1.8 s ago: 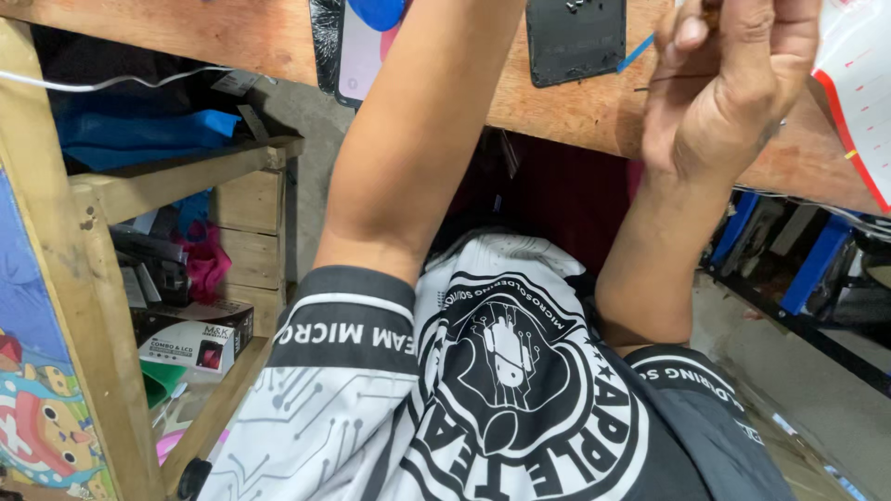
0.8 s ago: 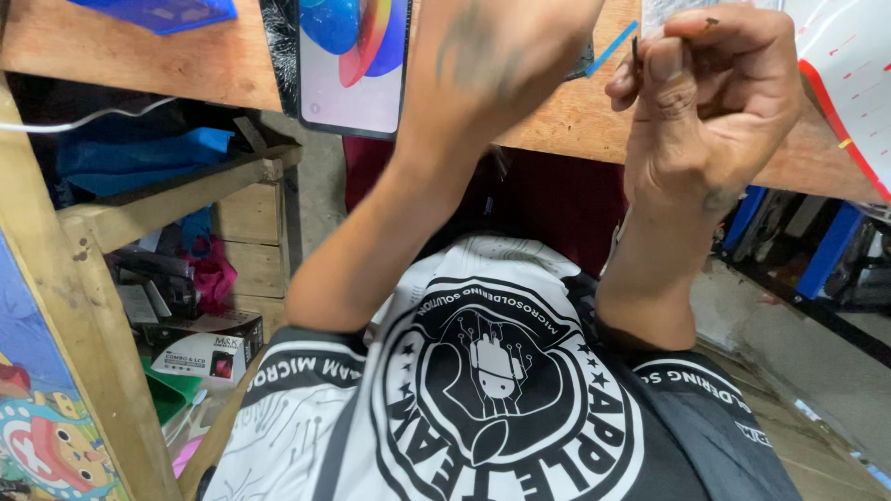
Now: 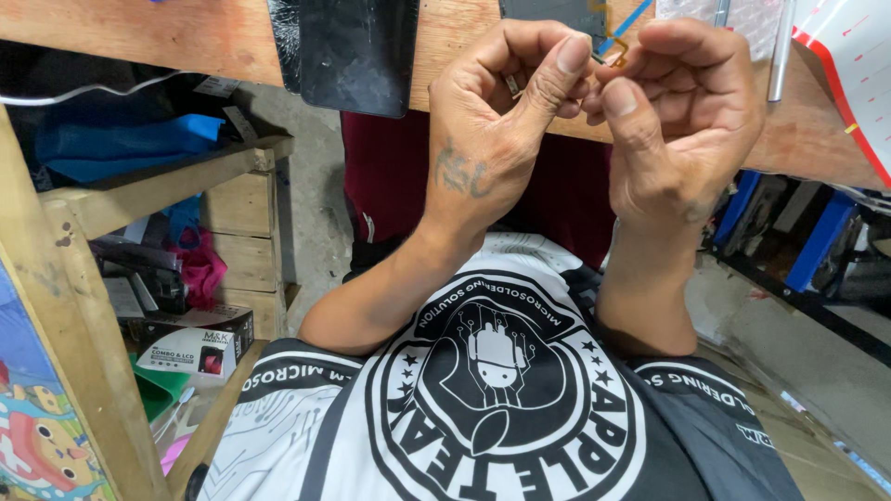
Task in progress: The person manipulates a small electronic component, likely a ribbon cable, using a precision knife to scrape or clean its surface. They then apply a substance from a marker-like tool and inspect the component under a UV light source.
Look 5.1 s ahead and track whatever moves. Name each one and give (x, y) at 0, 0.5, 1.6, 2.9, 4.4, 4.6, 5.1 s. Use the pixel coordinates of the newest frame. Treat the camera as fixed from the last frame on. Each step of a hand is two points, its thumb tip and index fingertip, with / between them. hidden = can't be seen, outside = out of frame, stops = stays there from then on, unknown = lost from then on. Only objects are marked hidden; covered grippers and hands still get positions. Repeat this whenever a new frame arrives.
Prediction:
orange flex ribbon cable: (613, 47) (600, 40) (603, 88) (613, 128) (614, 129) (597, 147) (606, 140)
left hand: (573, 57)/(580, 67) (599, 81)/(599, 76) (582, 93)/(605, 101) (587, 133)/(609, 86) (599, 124)/(599, 124) (571, 97)/(590, 125) (598, 124)/(599, 131)
right hand: (620, 80)/(655, 46) (629, 72)/(678, 52) (631, 100)/(696, 69) (754, 110)/(666, 93) (617, 139)/(626, 133) stops

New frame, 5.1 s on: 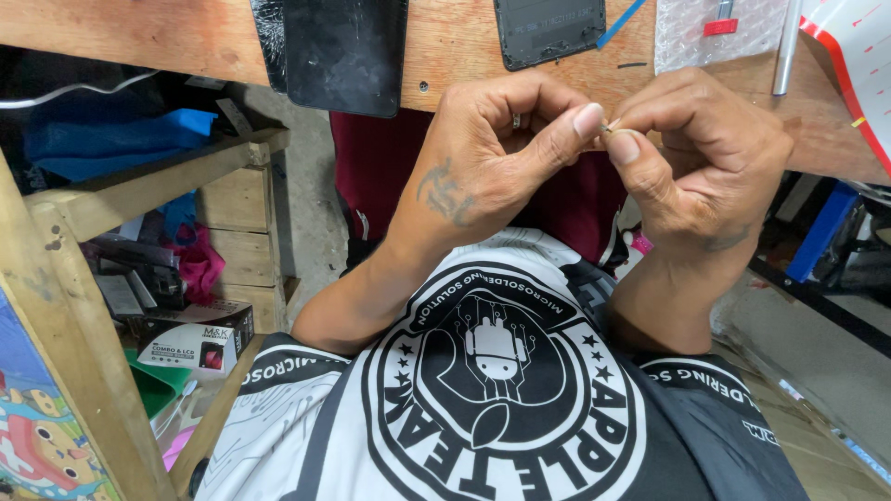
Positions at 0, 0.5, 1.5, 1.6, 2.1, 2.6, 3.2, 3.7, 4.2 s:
orange flex ribbon cable: (604, 136) (601, 156) (595, 192) (596, 192) (593, 202) (596, 194) (573, 187) (554, 157) (553, 122)
left hand: (596, 121)/(597, 128) (594, 127)/(586, 140) (592, 169)/(601, 169) (590, 170)/(599, 169) (599, 171)/(592, 186) (583, 132)/(591, 151) (591, 160)/(596, 160) (568, 136)/(568, 121) (524, 126)/(557, 106)
right hand: (613, 130)/(623, 132) (612, 129)/(614, 133) (631, 153)/(634, 161) (629, 154)/(632, 162) (625, 160)/(630, 162) (638, 152)/(634, 162) (623, 154)/(624, 162) (588, 166)/(590, 120) (557, 132)/(577, 121)

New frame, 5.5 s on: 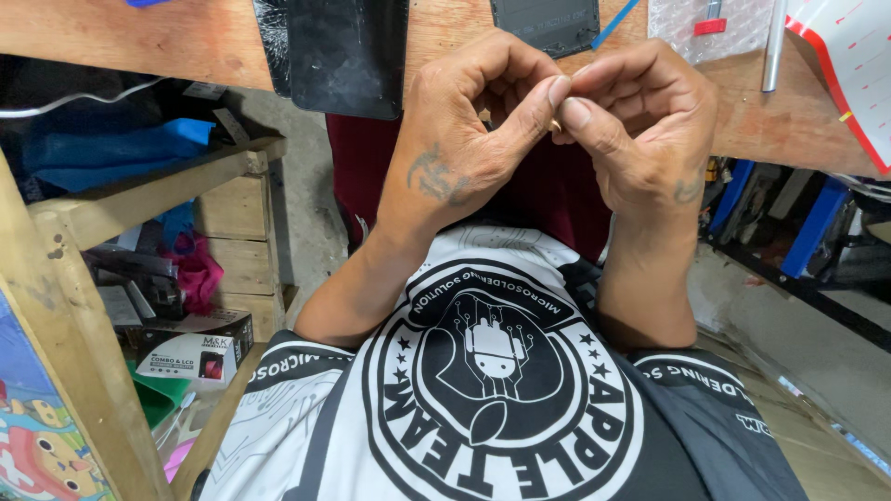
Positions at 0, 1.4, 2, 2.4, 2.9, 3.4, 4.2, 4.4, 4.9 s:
orange flex ribbon cable: (555, 124) (564, 17) (536, 12) (528, 12) (532, 6) (538, 13) (558, 22) (566, 31) (566, 41)
small thin black strip: (625, 67) (625, 67) (625, 67) (625, 67) (625, 67) (620, 86) (613, 81) (579, 63) (561, 60)
left hand: (563, 82)/(561, 84) (556, 34)/(558, 28) (519, 49)/(516, 49) (514, 51)/(513, 50) (515, 49)/(514, 48) (518, 49)/(518, 49) (534, 59)/(533, 59) (540, 64)/(536, 64) (542, 68)/(541, 74)
right hand: (573, 104)/(587, 89) (591, 25)/(580, 13) (685, 69)/(688, 53) (629, 93)/(641, 65) (622, 86)/(637, 69) (635, 95)/(644, 78) (612, 71)/(629, 84) (581, 67)/(615, 51) (567, 72)/(611, 51)

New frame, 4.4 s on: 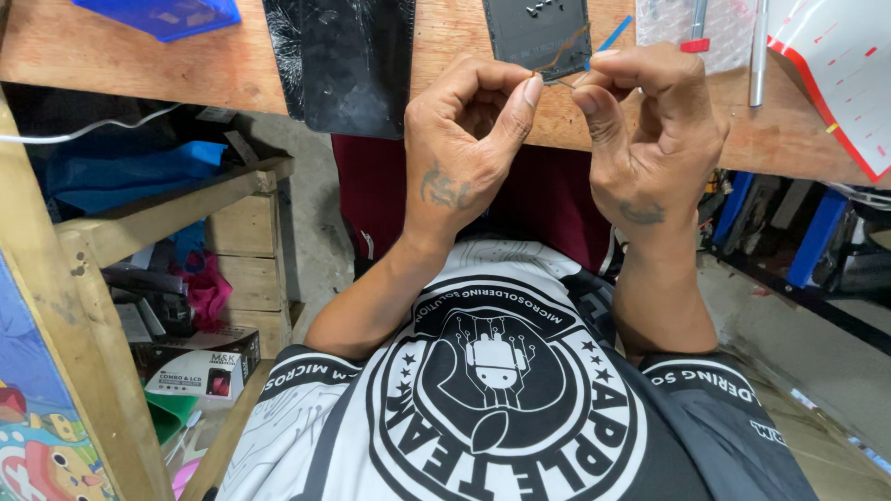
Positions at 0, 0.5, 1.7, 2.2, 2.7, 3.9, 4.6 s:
orange flex ribbon cable: (560, 54) (560, 63) (558, 69) stops
small thin black strip: (571, 85) (557, 86) (550, 87) (551, 95) stops
left hand: (536, 85)/(532, 85) (538, 88)/(538, 93) (534, 90)/(539, 93) (542, 107)/(541, 93) (541, 108)/(545, 94) (536, 113)/(540, 102) (535, 94)/(538, 107)
right hand: (575, 86)/(607, 71) (562, 92)/(604, 71) (557, 95)/(600, 66) (557, 105)/(606, 74) (560, 111)/(606, 75) (563, 113)/(613, 76) (569, 110)/(628, 72)

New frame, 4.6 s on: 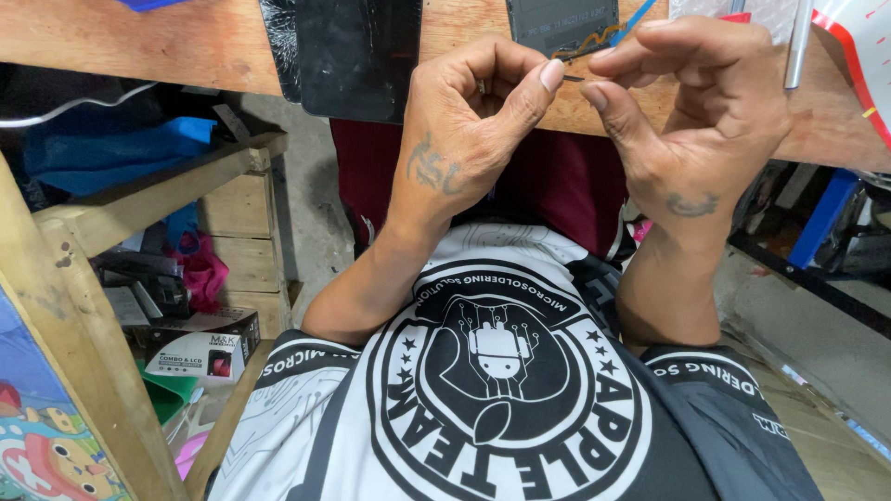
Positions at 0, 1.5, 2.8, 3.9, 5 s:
orange flex ribbon cable: (582, 49) (576, 61) (575, 63) (572, 69) (584, 61)
left hand: (554, 71)/(555, 85) (557, 97)/(556, 89) (557, 94)/(555, 85) (562, 102)/(567, 83) (559, 81)/(563, 86)
right hand: (588, 88)/(657, 48) (595, 89)/(664, 47) (587, 93)/(657, 44) (590, 93)/(650, 31) (586, 90)/(655, 29)

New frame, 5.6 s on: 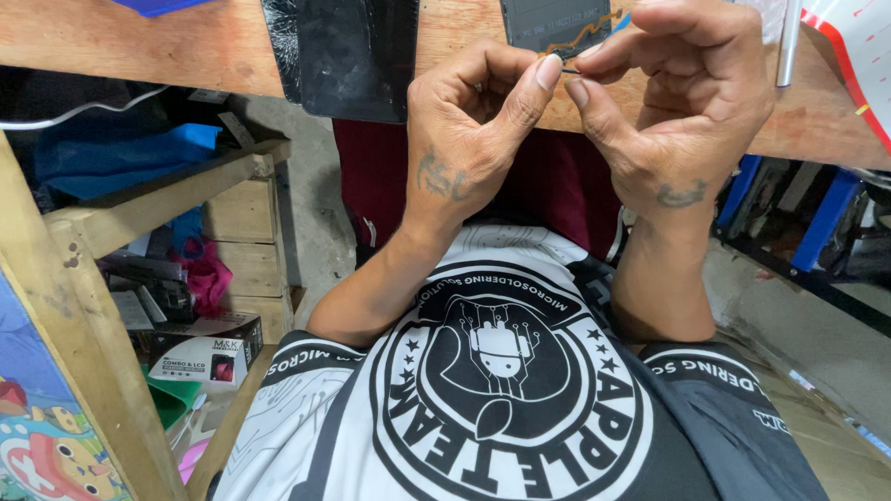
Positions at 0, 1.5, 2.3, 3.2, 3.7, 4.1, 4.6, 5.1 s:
orange flex ribbon cable: (576, 40) (565, 68) (573, 80) (573, 92) (572, 94) (570, 93) (558, 68) (568, 58)
small thin black strip: (569, 71) (569, 82) (568, 87) (569, 96) (567, 96) (566, 97) (564, 88) (561, 86)
left hand: (549, 71)/(554, 77) (551, 95)/(547, 93) (555, 105)/(551, 95) (551, 106)/(547, 103) (551, 109)/(545, 110) (556, 108)/(549, 112) (545, 91)/(538, 100) (548, 82)/(541, 100)
right hand: (574, 88)/(643, 31) (591, 81)/(644, 44) (590, 83)/(649, 48) (591, 87)/(650, 58) (591, 94)/(645, 57) (586, 92)/(639, 51) (590, 97)/(640, 39) (560, 88)/(628, 53)

